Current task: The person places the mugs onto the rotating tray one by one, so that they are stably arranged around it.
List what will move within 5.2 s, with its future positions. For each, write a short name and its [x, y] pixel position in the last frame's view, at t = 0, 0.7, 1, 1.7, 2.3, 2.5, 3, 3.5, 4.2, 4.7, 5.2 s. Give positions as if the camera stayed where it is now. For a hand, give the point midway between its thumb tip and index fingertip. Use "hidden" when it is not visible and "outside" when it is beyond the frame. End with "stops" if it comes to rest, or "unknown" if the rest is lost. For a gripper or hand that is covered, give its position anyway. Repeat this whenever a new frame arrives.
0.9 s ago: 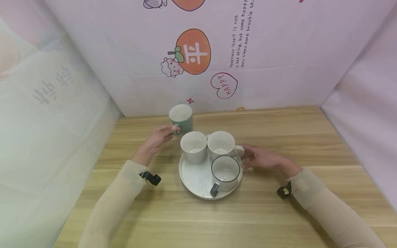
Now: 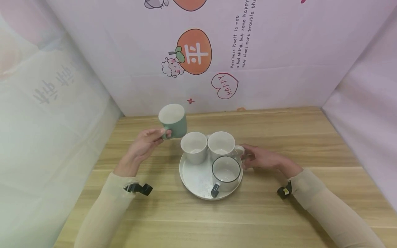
teal mug with white interior: [173, 121] [169, 125] [172, 131] [182, 149] [190, 162] [192, 164] [196, 168] stops
left hand: [171, 132] [164, 140] [164, 150] [172, 170] [180, 180] [182, 181] [187, 185] [188, 185] [186, 184] [184, 183] [180, 177]

